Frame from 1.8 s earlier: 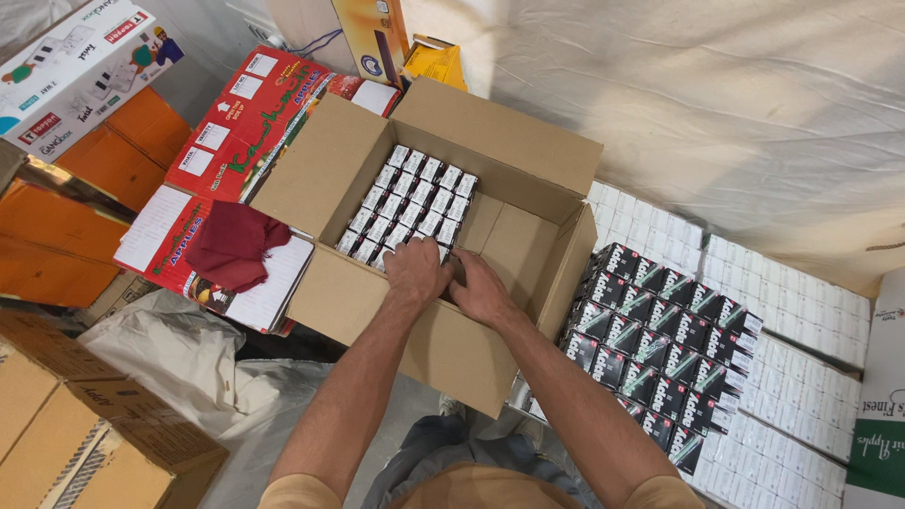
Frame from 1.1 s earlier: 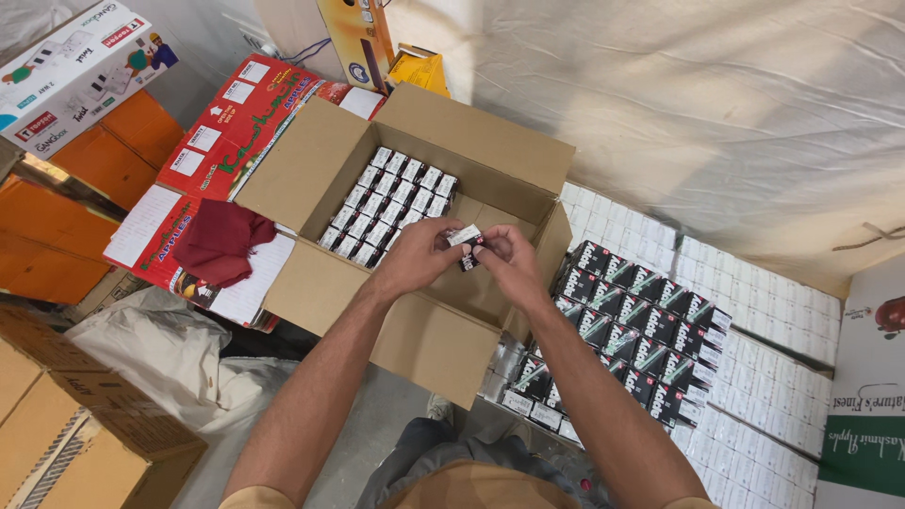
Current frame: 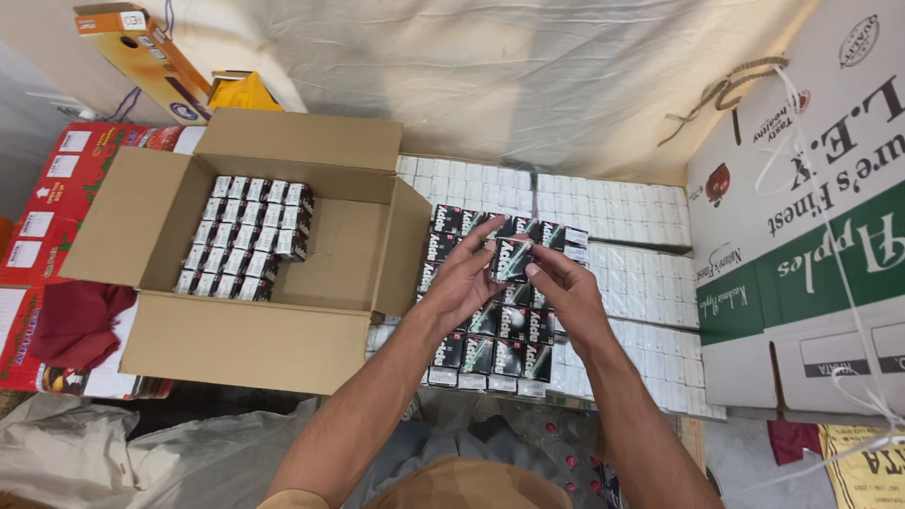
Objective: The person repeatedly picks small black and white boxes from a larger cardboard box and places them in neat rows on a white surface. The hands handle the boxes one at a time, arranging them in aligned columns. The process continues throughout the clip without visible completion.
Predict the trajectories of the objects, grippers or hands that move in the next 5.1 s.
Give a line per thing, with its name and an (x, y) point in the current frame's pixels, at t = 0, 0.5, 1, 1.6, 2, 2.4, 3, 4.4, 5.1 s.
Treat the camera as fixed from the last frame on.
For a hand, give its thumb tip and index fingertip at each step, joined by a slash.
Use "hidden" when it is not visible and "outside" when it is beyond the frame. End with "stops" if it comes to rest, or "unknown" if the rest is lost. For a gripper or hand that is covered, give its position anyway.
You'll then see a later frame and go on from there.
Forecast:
small black and white box: (511, 262) (584, 310) (571, 342) (564, 341) stops
small black and white box: (287, 243) (287, 243) (287, 243) (287, 243) (287, 243) (287, 243) (287, 243) (294, 228) (389, 231)
left hand: (496, 244)/(503, 215) (578, 296)/(580, 278) (560, 341)/(564, 336) (556, 360)/(556, 351) (536, 325)/(549, 306) (448, 290)/(454, 265) (276, 262)/(269, 242) (282, 227)/(277, 227) (369, 225)/(379, 203)
right hand: (527, 268)/(529, 245) (595, 328)/(602, 293) (581, 359)/(579, 331) (573, 360)/(575, 337) (590, 337)/(589, 311) (489, 280)/(486, 271) (300, 260)/(295, 238) (298, 231)/(296, 216) (383, 253)/(393, 202)

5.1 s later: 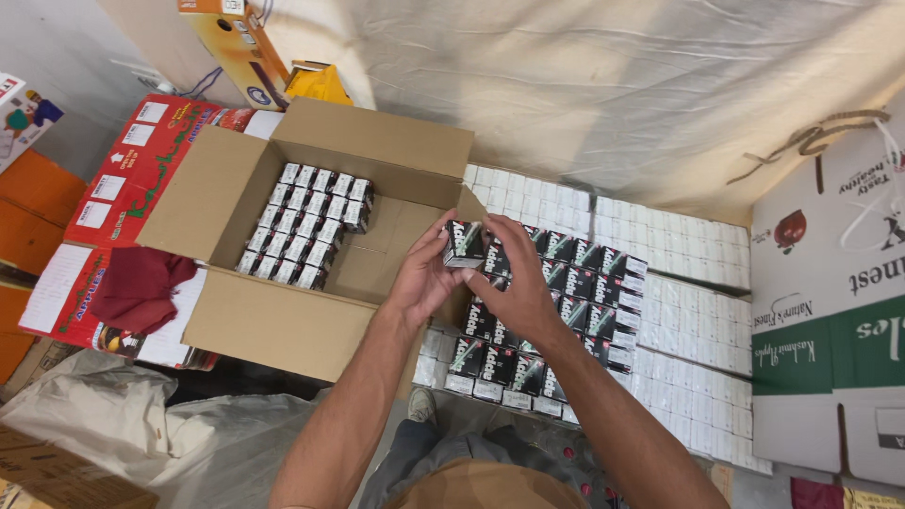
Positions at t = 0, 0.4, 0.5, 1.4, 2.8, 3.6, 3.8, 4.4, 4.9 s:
small black and white box: (465, 243) (568, 302) (584, 312) (634, 400) (613, 399) stops
small black and white box: (353, 213) (353, 213) (353, 213) (353, 213) (353, 213) (353, 213) (353, 213) (352, 210) (368, 235)
left hand: (447, 235)/(456, 213) (557, 284)/(566, 255) (573, 294)/(581, 264) (641, 388)/(648, 372) (575, 371)/(583, 355) (405, 293)/(407, 274) (374, 272)/(372, 250) (335, 215)/(350, 225) (347, 216)/(366, 226)
right hand: (467, 266)/(483, 217) (592, 314)/(588, 286) (610, 323)/(605, 296) (656, 423)/(657, 389) (642, 393)/(647, 366) (431, 296)/(426, 264) (394, 278)/(389, 244) (347, 219)/(354, 191) (363, 237)/(372, 225)

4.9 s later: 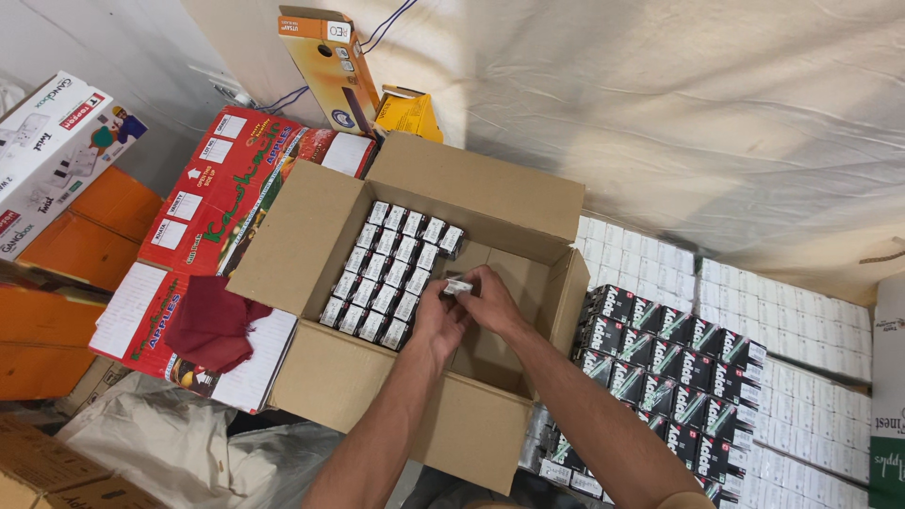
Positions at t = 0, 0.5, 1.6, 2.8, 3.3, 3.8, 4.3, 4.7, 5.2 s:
small black and white box: (457, 287) (491, 283) (828, 407) (793, 368) (780, 358) (782, 365) stops
left hand: (447, 275)/(460, 281) (500, 327)/(465, 265) (833, 433)/(837, 382) (846, 442)/(818, 394) (826, 436)/(817, 400) (804, 427)/(798, 399) (699, 384)/(709, 365) (551, 339)/(554, 322) (474, 296)/(466, 278)
right hand: (457, 295)/(463, 278) (484, 299)/(493, 277) (859, 426)/(839, 405) (785, 366)/(780, 365) (782, 346)/(768, 332) (813, 357)/(805, 339) (764, 357)/(760, 334) (602, 331)/(589, 309) (473, 286)/(472, 258)

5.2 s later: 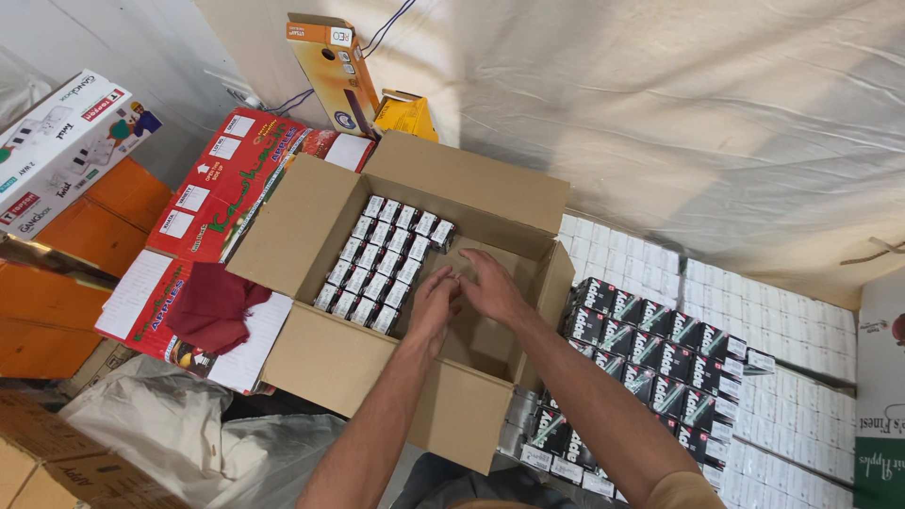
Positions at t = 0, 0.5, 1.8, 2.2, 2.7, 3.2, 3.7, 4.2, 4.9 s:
small black and white box: (443, 233) (447, 237) (505, 298) (613, 332) (721, 382) (794, 399) (752, 375) stops
left hand: (459, 283)/(453, 268) (447, 226)/(443, 239) (502, 309)/(501, 273) (613, 335)/(584, 293) (738, 382)/(714, 344) (828, 378)/(782, 381) unknown
right hand: (460, 276)/(460, 250) (454, 255)/(454, 223) (519, 327)/(519, 281) (617, 374)/(643, 332) (745, 411)/(750, 384) (785, 423)/(806, 400) (757, 398)/(774, 376) (781, 406)/(799, 380) (709, 374)/(711, 340)

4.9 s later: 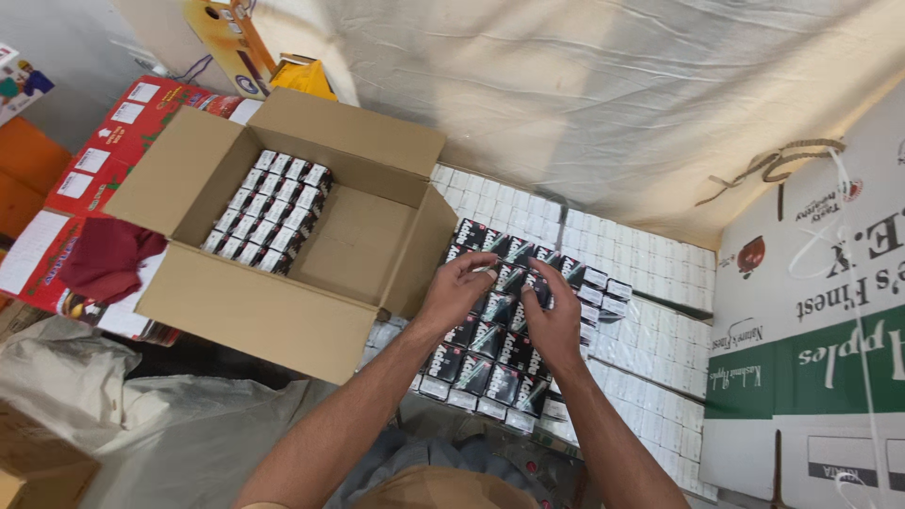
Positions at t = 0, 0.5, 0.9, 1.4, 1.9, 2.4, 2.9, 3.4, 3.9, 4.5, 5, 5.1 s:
small black and white box: (270, 262) (270, 262) (272, 259) (275, 257) (287, 254) (337, 260) (468, 258) (575, 328) (632, 337) (614, 326) stops
left hand: (493, 276)/(497, 256) (340, 253)/(347, 245) (278, 247)/(283, 239) (274, 256)/(269, 252) (275, 256)/(271, 253) (325, 251)/(309, 251) (457, 260)/(440, 251) (572, 322)/(584, 308) (619, 327)/(621, 326) (607, 297)/(602, 309) (622, 326)/(618, 313) (615, 324)/(616, 308)
right hand: (533, 287)/(533, 255) (351, 268)/(342, 243) (284, 260)/(276, 246) (275, 256)/(273, 248) (286, 260)/(280, 249) (348, 256)/(339, 237) (464, 270)/(462, 244) (594, 323)/(567, 302) (620, 349)/(648, 330) (621, 331)/(638, 332) (641, 342)/(650, 335) (652, 344)/(663, 336)

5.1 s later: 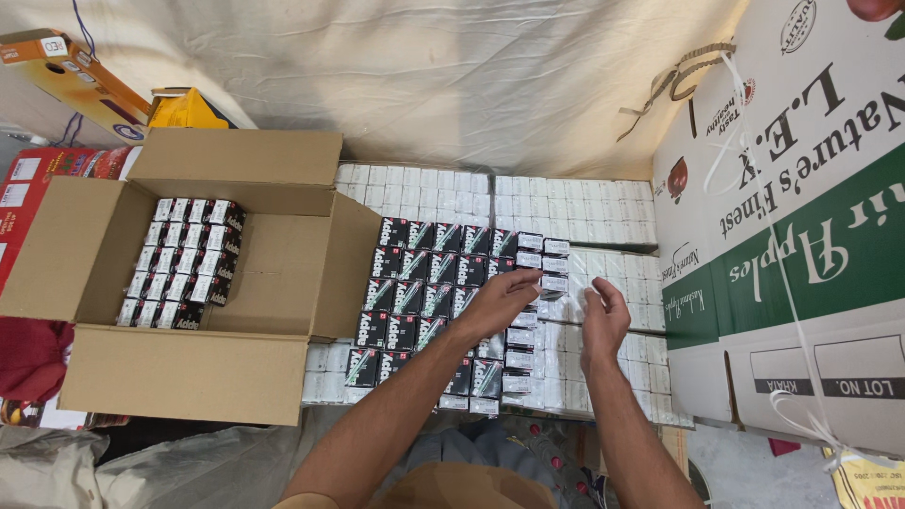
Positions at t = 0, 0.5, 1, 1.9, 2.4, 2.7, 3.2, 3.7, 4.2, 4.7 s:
small black and white box: (204, 288) (204, 288) (204, 288) (206, 290) (218, 288) (236, 278) (292, 251) (434, 273) (536, 306) (566, 308)
left hand: (538, 285)/(541, 268) (463, 279)/(470, 254) (290, 267)/(300, 252) (108, 289)/(164, 298) (86, 283)/(154, 290) (111, 273)/(167, 275) (269, 284)/(238, 235) (405, 273)/(409, 256) (508, 292)/(526, 293) (518, 281)/(540, 290)
right hand: (588, 293)/(598, 281) (512, 267)/(514, 243) (331, 265)/(327, 241) (208, 292)/(209, 272) (221, 303)/(218, 276) (231, 292)/(243, 269) (284, 242)/(305, 252) (438, 250)/(451, 292) (544, 325)/(551, 291) (572, 327)/(579, 302)

